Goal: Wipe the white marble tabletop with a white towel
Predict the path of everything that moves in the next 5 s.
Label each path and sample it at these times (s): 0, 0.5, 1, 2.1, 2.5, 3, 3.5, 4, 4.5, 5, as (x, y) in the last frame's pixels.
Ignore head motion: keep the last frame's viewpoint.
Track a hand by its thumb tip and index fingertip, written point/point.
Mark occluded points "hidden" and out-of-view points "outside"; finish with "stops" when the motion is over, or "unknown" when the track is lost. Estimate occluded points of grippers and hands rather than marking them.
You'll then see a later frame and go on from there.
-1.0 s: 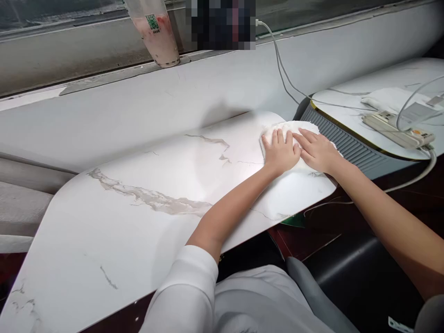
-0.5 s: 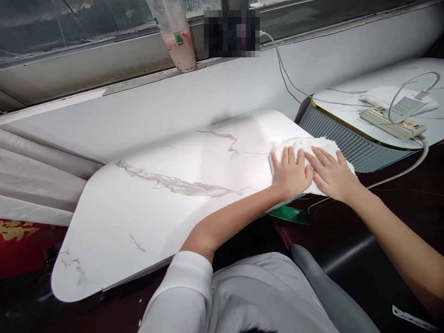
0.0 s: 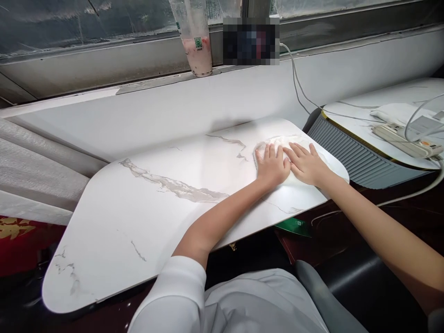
white towel: (286, 165) (257, 134) (255, 137) (256, 187) (227, 152) (219, 144) (224, 156) (235, 212) (218, 210) (180, 159)
left hand: (286, 158)/(280, 146) (254, 128)/(252, 123) (253, 132)/(252, 126) (251, 187)/(246, 171) (221, 152)/(220, 143) (212, 140)/(212, 133) (216, 155)/(214, 146) (229, 214)/(223, 194) (210, 212)/(203, 192) (172, 159)/(169, 148)
right hand: (289, 161)/(283, 149) (257, 130)/(253, 123) (256, 136)/(253, 127) (253, 190)/(247, 173) (225, 154)/(222, 143) (216, 141)/(213, 133) (220, 157)/(217, 146) (232, 218)/(222, 194) (213, 212)/(205, 191) (175, 159)/(171, 150)

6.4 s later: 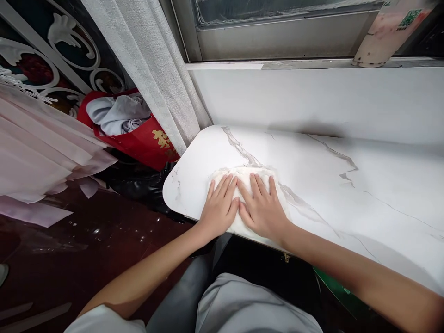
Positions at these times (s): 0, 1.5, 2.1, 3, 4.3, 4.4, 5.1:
white towel: (244, 202) (216, 159) (200, 191) (221, 140) (264, 172) (267, 160) (276, 152)
left hand: (236, 197)/(237, 179) (205, 149)/(208, 142) (185, 183)/(190, 170) (213, 131)/(216, 127) (256, 161)/(258, 152) (260, 148)/(261, 141) (269, 143)/(269, 135)
right hand: (240, 203)/(237, 181) (222, 155)/(225, 142) (201, 192)/(205, 171) (229, 136)/(229, 128) (274, 173)/(274, 156) (277, 159)/(277, 145) (288, 152)/(286, 139)

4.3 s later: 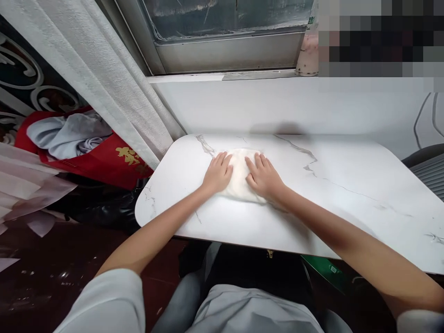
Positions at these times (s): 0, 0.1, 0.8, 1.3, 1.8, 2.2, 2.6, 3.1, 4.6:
white towel: (240, 175) (242, 162) (249, 155) (283, 222) (290, 196) (283, 150) (289, 153) (327, 228) (339, 159)
left hand: (230, 166)/(232, 156) (233, 153)/(234, 145) (241, 147)/(240, 140) (270, 212)/(263, 190) (282, 186)/(276, 170) (277, 141)/(274, 134) (281, 146)/(278, 138) (317, 214)/(311, 191) (331, 150)/(321, 141)
right hand: (249, 174)/(247, 158) (250, 161)/(249, 147) (259, 153)/(257, 141) (295, 221)/(286, 195) (302, 194)/(294, 174) (293, 146)/(290, 135) (299, 152)/(296, 140) (341, 229)/(338, 200) (351, 155)/(343, 144)

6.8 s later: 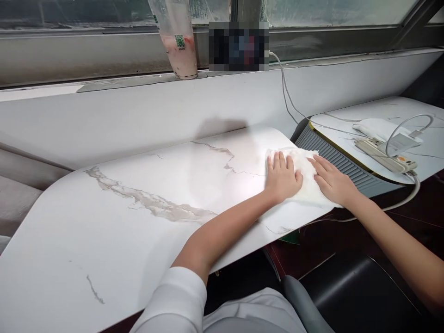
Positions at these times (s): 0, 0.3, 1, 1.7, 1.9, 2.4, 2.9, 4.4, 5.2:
white towel: (306, 178) (306, 193) (252, 148) (247, 167) (250, 195) (234, 206) (207, 155) (179, 193) (159, 168)
left hand: (298, 171)/(288, 157) (301, 185)/(288, 168) (244, 142)/(238, 135) (239, 162)/(233, 151) (243, 193)/(235, 175) (227, 205)/(217, 186) (199, 151)/(193, 143) (169, 194)/(163, 179) (146, 164)/(145, 155)
right hand: (314, 173)/(306, 160) (317, 188)/(307, 171) (257, 143)/(253, 134) (254, 164)/(252, 150) (261, 192)/(257, 174) (242, 199)/(238, 180) (211, 148)/(209, 139) (183, 188)/(183, 170) (162, 162)/(166, 150)

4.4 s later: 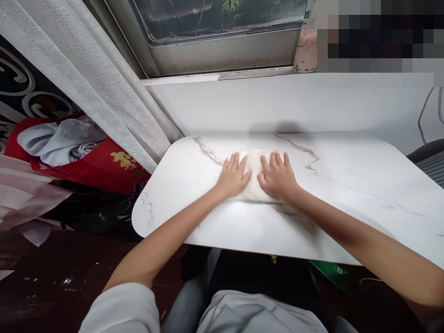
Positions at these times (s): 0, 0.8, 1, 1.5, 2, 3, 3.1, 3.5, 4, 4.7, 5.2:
white towel: (255, 175) (241, 149) (239, 162) (226, 220) (208, 163) (192, 182) (187, 195) (170, 209) (183, 155) (183, 164) (187, 214)
left hand: (249, 172)/(245, 158) (235, 143)/(233, 135) (232, 158)/(229, 148) (218, 219)/(212, 197) (203, 160)/(200, 151) (186, 179)/(185, 167) (180, 194)/(179, 178) (162, 208)/(162, 190) (178, 151)/(178, 144) (178, 160)/(180, 151) (179, 211)/(179, 193)
right hand: (262, 172)/(264, 156) (246, 144)/(250, 135) (244, 160)/(248, 147) (230, 218)/(232, 193) (212, 161)/(217, 149) (197, 180)/(200, 164) (192, 194)/(195, 175) (171, 210)/(178, 186) (186, 153)/(192, 142) (187, 164)/(193, 150) (190, 216)/(195, 190)

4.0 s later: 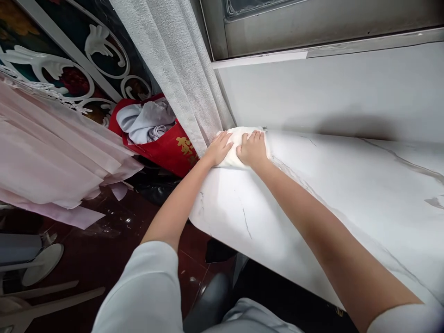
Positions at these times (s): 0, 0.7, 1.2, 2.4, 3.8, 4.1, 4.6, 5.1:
white towel: (235, 148) (235, 157) (238, 215) (265, 148) (306, 159) (313, 152) (326, 175) (367, 274)
left hand: (232, 143)/(231, 135) (231, 153)/(233, 143) (231, 210)/(230, 189) (261, 141)/(261, 133) (303, 152)/(301, 140) (311, 141)/(306, 131) (322, 169)/(314, 153) (362, 264)/(350, 223)
right hand: (240, 146)/(247, 135) (240, 159)/(249, 144) (241, 219)/(250, 192) (275, 147)/(280, 136) (317, 158)/(319, 148) (327, 145)/(323, 137) (341, 175)/(338, 158) (388, 281)/(380, 238)

